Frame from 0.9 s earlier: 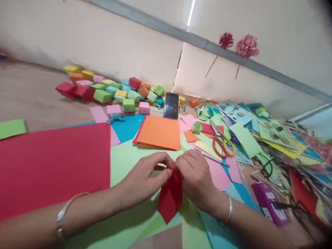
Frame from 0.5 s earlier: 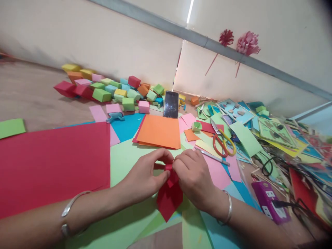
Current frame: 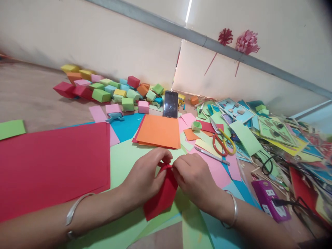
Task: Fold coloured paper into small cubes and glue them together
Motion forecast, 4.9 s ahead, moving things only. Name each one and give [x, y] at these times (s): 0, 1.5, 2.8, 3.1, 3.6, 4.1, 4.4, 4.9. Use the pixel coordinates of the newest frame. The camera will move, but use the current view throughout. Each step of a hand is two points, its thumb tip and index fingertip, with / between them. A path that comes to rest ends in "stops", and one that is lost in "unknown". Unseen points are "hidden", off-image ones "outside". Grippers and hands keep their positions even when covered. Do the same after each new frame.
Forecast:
red folded paper box: [162, 194] [164, 206] [167, 146] [165, 144] [169, 148] [167, 152] [166, 154] [168, 159]
left hand: [163, 166]/[169, 164] [177, 152]/[185, 171] [169, 156]/[172, 149] [180, 168]/[176, 160] [167, 156]/[167, 156] [165, 154]/[170, 151] [165, 154]/[171, 154] [162, 157]/[170, 152]
right hand: [178, 163]/[176, 174] [179, 169]/[175, 172] [178, 157]/[174, 151] [171, 159]/[169, 157] [177, 158]/[175, 153] [175, 155]/[171, 159] [171, 157]/[177, 156] [178, 156]/[172, 153]

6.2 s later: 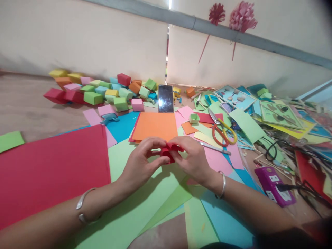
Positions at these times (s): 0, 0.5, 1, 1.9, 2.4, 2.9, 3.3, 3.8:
red folded paper box: [170, 152] [172, 156] [174, 159] [172, 169] [167, 161] [165, 165] [167, 178] [170, 179]
left hand: [170, 156]/[166, 147] [168, 149]/[171, 145] [169, 151]/[169, 152] [172, 162]/[169, 160] [168, 156]/[166, 152] [166, 141]/[174, 156] [173, 155]/[174, 178] [174, 156]/[181, 177]
right hand: [172, 148]/[167, 147] [174, 152]/[167, 150] [175, 149]/[173, 149] [170, 156]/[177, 166] [163, 168]/[166, 163] [174, 154]/[173, 162] [170, 165]/[177, 172] [172, 167]/[177, 171]

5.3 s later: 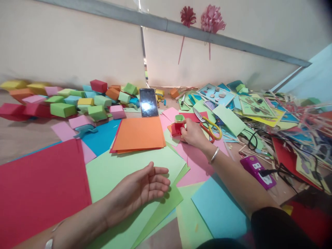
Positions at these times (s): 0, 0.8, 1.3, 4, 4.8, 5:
pink paper strip: [222, 147] [222, 147] [222, 147] [233, 158] [169, 172] [167, 171]
left hand: [155, 163]/[168, 172] [165, 171]/[169, 178] [167, 175]/[168, 178] unknown
right hand: [183, 127]/[182, 124] [175, 133]/[175, 132] [175, 130]/[176, 133] [242, 162]/[237, 162] [190, 176]/[189, 174] [188, 174]/[187, 172]

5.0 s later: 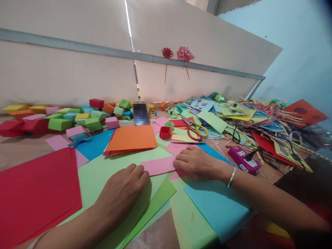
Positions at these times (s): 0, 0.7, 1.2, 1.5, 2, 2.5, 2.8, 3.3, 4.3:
pink paper strip: [159, 166] [161, 169] [162, 170] [161, 169] [162, 167] [168, 171] [169, 170] [166, 170] [166, 172]
left hand: [132, 177]/[140, 182] [140, 179]/[146, 180] [145, 177]/[148, 181] [141, 180]/[155, 173] [146, 177]/[153, 174] [141, 185]/[159, 178] [143, 183]/[159, 178] [147, 178]/[150, 179] [150, 170]/[150, 179]
right hand: [180, 167]/[179, 167] [183, 149]/[178, 150] [174, 161]/[174, 156] [170, 167]/[170, 162] [177, 151]/[175, 151] [181, 156]/[181, 161] [180, 150]/[185, 154] [178, 168]/[178, 169] [173, 173]/[168, 158]

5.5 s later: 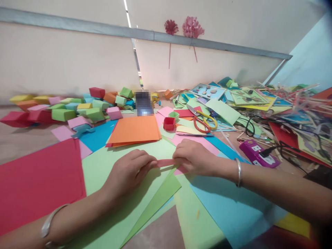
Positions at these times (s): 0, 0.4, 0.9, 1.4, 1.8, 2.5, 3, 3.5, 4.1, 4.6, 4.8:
pink paper strip: [165, 163] [159, 160] [160, 159] [162, 158] [163, 157] [162, 157] [159, 160] [161, 157] [160, 151] stops
left hand: [153, 159]/[153, 166] [152, 155]/[149, 165] [152, 156]/[148, 164] [157, 158]/[156, 163] [158, 159]/[159, 163] [155, 159]/[166, 158] [126, 178]/[130, 191] [147, 159]/[150, 161] [145, 146]/[149, 148] [147, 144]/[144, 141] [146, 145]/[143, 140]
right hand: [174, 161]/[176, 165] [167, 156]/[169, 161] [167, 156]/[170, 157] [178, 150]/[174, 151] [170, 160]/[171, 164] [178, 162]/[176, 167] [181, 166]/[180, 172] [176, 159]/[177, 162] [177, 145]/[170, 148] [174, 146]/[169, 149] [173, 151]/[174, 156]

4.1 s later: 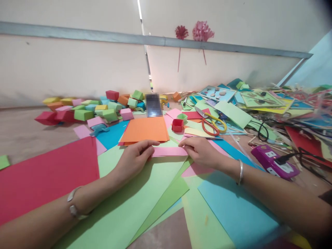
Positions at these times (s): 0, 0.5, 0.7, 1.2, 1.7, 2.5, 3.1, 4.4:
pink paper strip: [169, 152] [168, 150] [167, 150] [168, 160] [165, 183] [166, 177] [167, 171] [182, 144]
left hand: [154, 146]/[158, 148] [157, 144]/[154, 142] [156, 145]/[153, 141] [165, 162]/[166, 159] [173, 172]/[164, 188] [175, 167]/[172, 191] [171, 169]/[163, 182] [154, 141]/[153, 148]
right hand: [186, 146]/[178, 149] [183, 147]/[177, 151] [181, 153]/[183, 158] [182, 156]/[183, 159] [179, 167]/[177, 172] [178, 163]/[180, 165] [180, 162]/[180, 162] [192, 138]/[194, 137]

